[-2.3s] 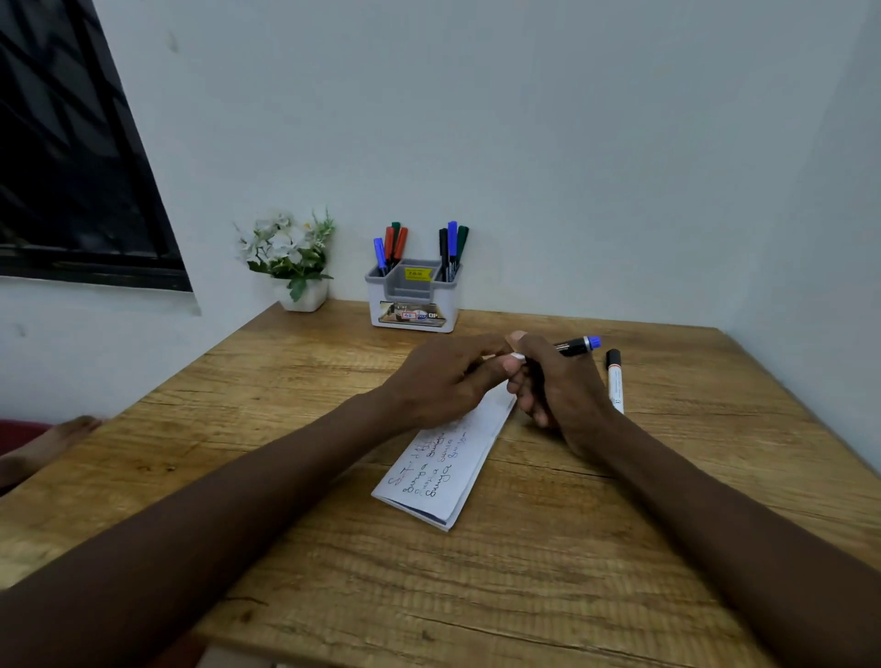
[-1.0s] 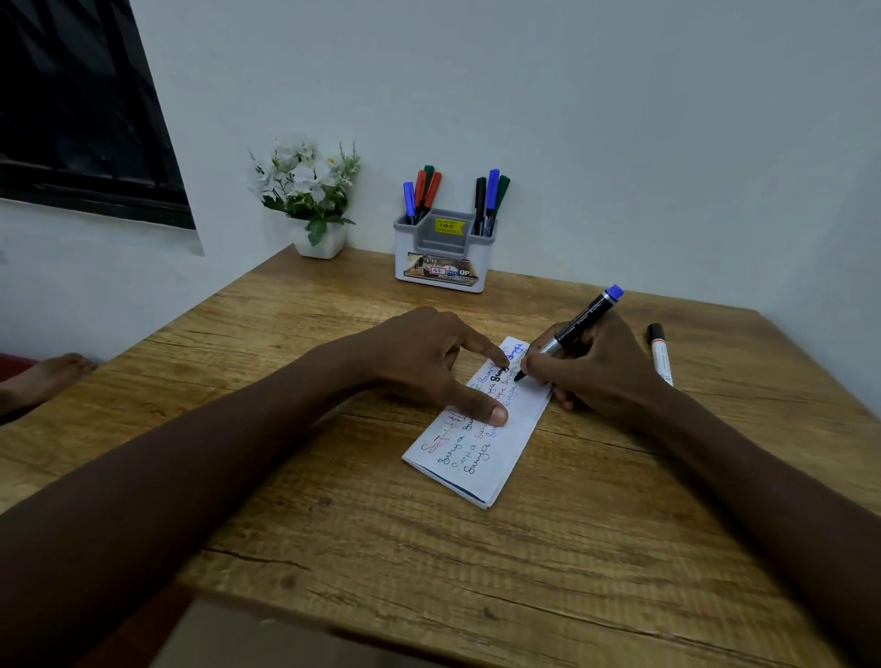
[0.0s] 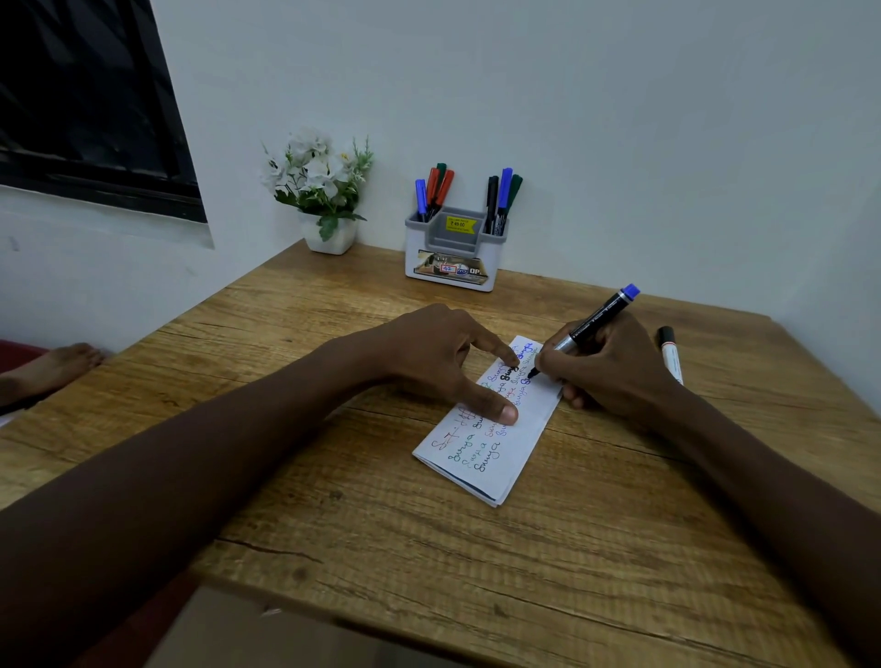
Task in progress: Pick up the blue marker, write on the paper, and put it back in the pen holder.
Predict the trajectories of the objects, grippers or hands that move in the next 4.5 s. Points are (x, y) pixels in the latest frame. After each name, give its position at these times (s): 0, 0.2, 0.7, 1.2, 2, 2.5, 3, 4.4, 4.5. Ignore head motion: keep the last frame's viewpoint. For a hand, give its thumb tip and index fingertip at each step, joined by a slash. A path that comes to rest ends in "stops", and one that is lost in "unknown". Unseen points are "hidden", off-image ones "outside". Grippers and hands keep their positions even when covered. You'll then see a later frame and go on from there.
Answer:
blue marker with dark barrel: (585, 331) (584, 330) (589, 327) (589, 326) (591, 325) (609, 314) (600, 312) (541, 343) (539, 342)
left hand: (514, 404)/(523, 355) (515, 402)/(523, 355) (514, 402)/(523, 356) (515, 402)/(523, 355) (513, 404)/(521, 357) (503, 316)/(504, 311) (505, 339)/(516, 321) (506, 357)/(510, 319) (504, 356)/(508, 318)
right hand: (541, 354)/(549, 362) (541, 353)/(550, 360) (546, 351)/(552, 360) (547, 348)/(553, 358) (545, 352)/(552, 363) (561, 332)/(567, 333) (600, 298)/(569, 311) (552, 339)/(542, 345) (551, 337)/(541, 346)

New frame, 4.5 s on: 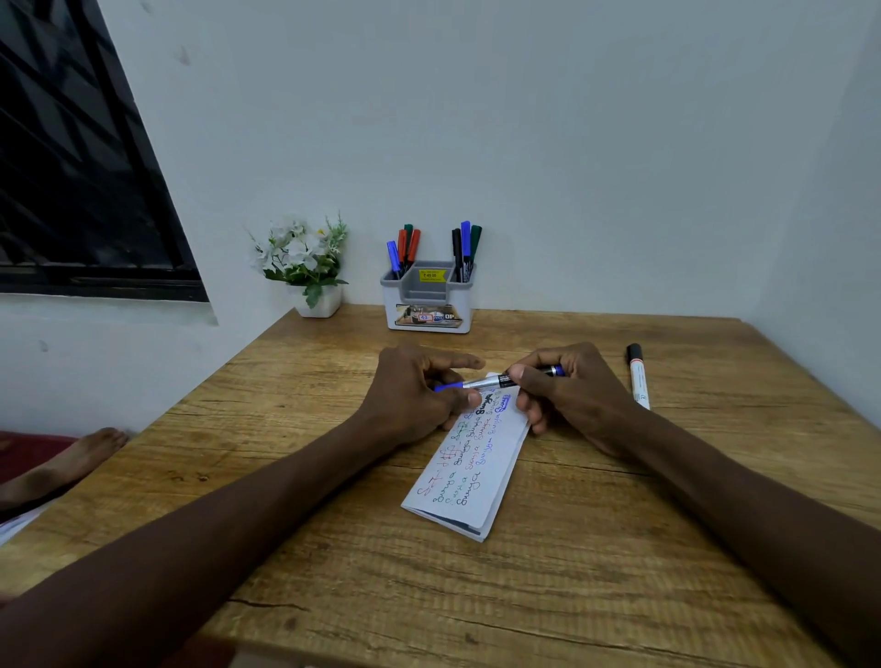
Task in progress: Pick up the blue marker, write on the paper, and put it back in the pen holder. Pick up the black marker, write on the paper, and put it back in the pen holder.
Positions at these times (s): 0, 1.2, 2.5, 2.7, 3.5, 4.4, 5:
blue marker with dark barrel: (502, 379) (417, 225) (439, 247) stops
black marker with white barrel: (639, 379) (639, 379) (639, 379) (639, 379) (640, 378) (594, 317) (573, 356)
left hand: (475, 396)/(475, 359) (419, 224)/(414, 221) (435, 251)/(426, 249) (461, 246)/(456, 248) (670, 351)/(628, 352) (534, 334)/(547, 326) (527, 373)/(533, 374)
right hand: (514, 372)/(509, 381) (493, 393)/(493, 366) (495, 392)/(494, 372) (494, 393)/(493, 372) (513, 391)/(530, 363) (568, 300)/(556, 354) (540, 337)/(529, 381)

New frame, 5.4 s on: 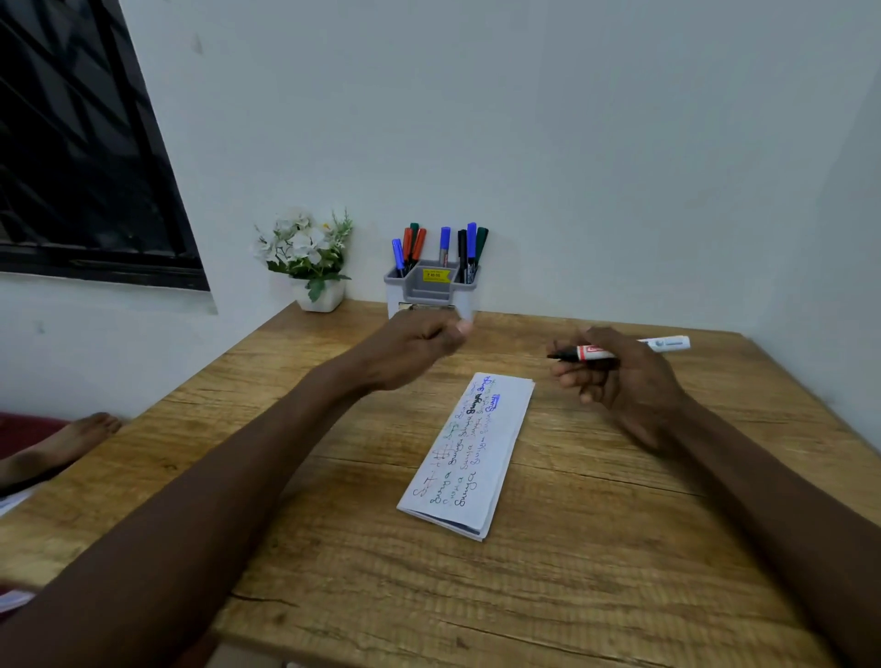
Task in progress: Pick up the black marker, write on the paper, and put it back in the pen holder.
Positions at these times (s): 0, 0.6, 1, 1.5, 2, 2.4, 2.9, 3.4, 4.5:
black marker with white barrel: (619, 348) (548, 352) (539, 347) (533, 348) (533, 350) (531, 349) (532, 346) stops
left hand: (465, 327)/(445, 359) (490, 419)/(490, 381) stops
right hand: (577, 328)/(553, 354) (498, 361)/(518, 374) (508, 372)/(511, 374) (501, 374)/(507, 381) (503, 376)/(510, 384) (501, 374)/(508, 380) (502, 372)/(511, 379) stops

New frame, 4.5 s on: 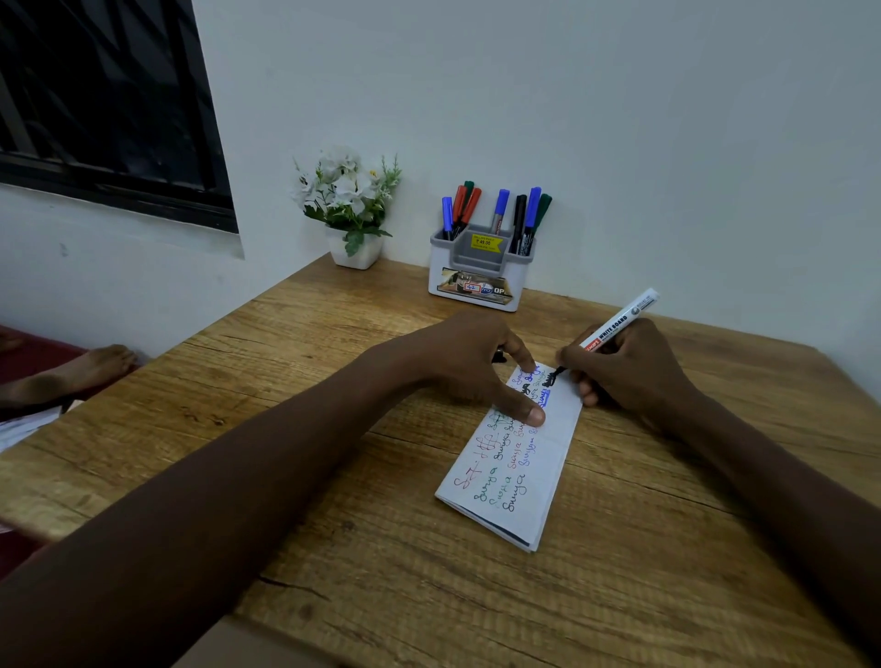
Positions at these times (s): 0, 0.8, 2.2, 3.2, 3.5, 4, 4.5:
black marker with white barrel: (607, 332) (629, 323) (563, 341) (506, 256) (463, 199) (483, 196) (490, 216)
left hand: (540, 409)/(536, 363) (503, 324)/(522, 335) (520, 339)/(524, 328) (473, 244)/(470, 240) (443, 198)/(435, 186) (486, 182)/(484, 178) (495, 218)/(482, 205)
right hand: (562, 356)/(571, 367) (585, 324)/(601, 332) (577, 344)/(569, 348) (577, 336)/(571, 323) (569, 343)/(565, 333) stops

